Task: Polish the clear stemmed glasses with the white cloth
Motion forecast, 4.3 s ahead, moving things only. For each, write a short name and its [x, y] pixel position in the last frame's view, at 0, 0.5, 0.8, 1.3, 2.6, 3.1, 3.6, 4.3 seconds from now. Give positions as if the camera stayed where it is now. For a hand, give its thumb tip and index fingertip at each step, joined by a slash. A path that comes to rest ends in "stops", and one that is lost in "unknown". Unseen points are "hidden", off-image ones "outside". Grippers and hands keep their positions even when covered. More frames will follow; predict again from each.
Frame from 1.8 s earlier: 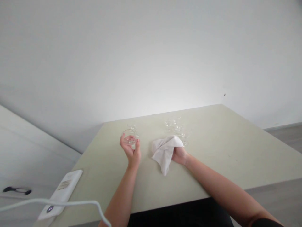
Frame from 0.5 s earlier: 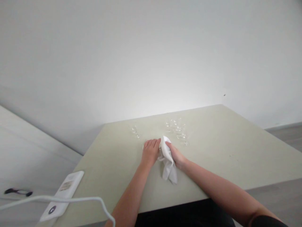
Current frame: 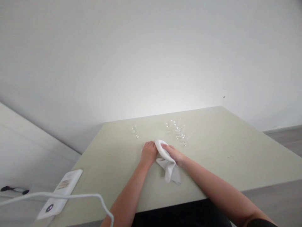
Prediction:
white cloth: [167, 161] [166, 161] [160, 157] [160, 155] [166, 157] [163, 155] [168, 162] [168, 161]
right hand: [161, 146]/[159, 148] [161, 150]/[160, 147] [159, 156]/[159, 146] [160, 157]/[158, 147] [162, 149]/[161, 146] [166, 151]/[160, 139] [163, 155]/[161, 153] [162, 154]/[160, 152]

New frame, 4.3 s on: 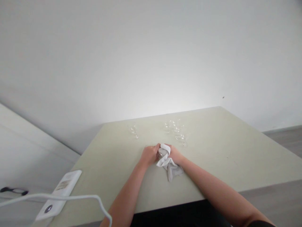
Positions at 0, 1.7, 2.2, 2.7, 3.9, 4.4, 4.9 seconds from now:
clear stemmed glass: [161, 153] [158, 149] [153, 142] [155, 144] [158, 145] stops
left hand: [157, 153]/[159, 148] [155, 148]/[156, 146] [155, 143]/[152, 141] [163, 146]/[160, 144] [162, 146]/[161, 144] [164, 148]/[161, 145] [164, 149]/[161, 145]
right hand: [161, 155]/[160, 152] [162, 149]/[162, 146] unknown

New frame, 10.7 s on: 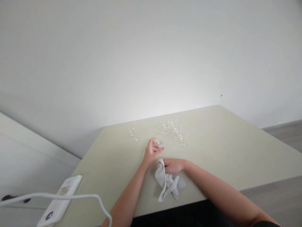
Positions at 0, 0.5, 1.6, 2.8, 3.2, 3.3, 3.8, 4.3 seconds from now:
white cloth: [167, 181] [167, 181] [167, 181] hidden hidden [163, 159] [164, 160] [167, 160]
clear stemmed glass: [157, 144] [168, 134] stops
clear stemmed glass: [133, 134] [133, 134] [133, 134] [134, 137] [159, 147] stops
left hand: [163, 148]/[156, 139] [167, 156]/[170, 150] [172, 156]/[170, 143] [141, 136]/[134, 134] [157, 147]/[157, 143] [157, 148]/[159, 145] stops

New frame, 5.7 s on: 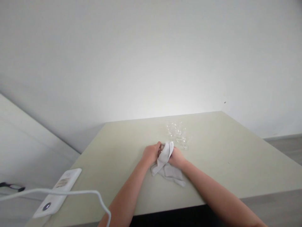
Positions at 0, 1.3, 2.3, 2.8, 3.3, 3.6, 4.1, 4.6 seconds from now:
white cloth: [166, 162] [168, 164] [167, 165] [167, 161] [169, 163] [167, 159] [167, 158] [171, 165]
right hand: [162, 158]/[160, 154] [165, 150]/[162, 152] [164, 151]/[162, 152] [162, 157]/[161, 152] [164, 151]/[163, 149] [162, 156]/[159, 149] [165, 148]/[162, 149] [164, 152]/[164, 154]

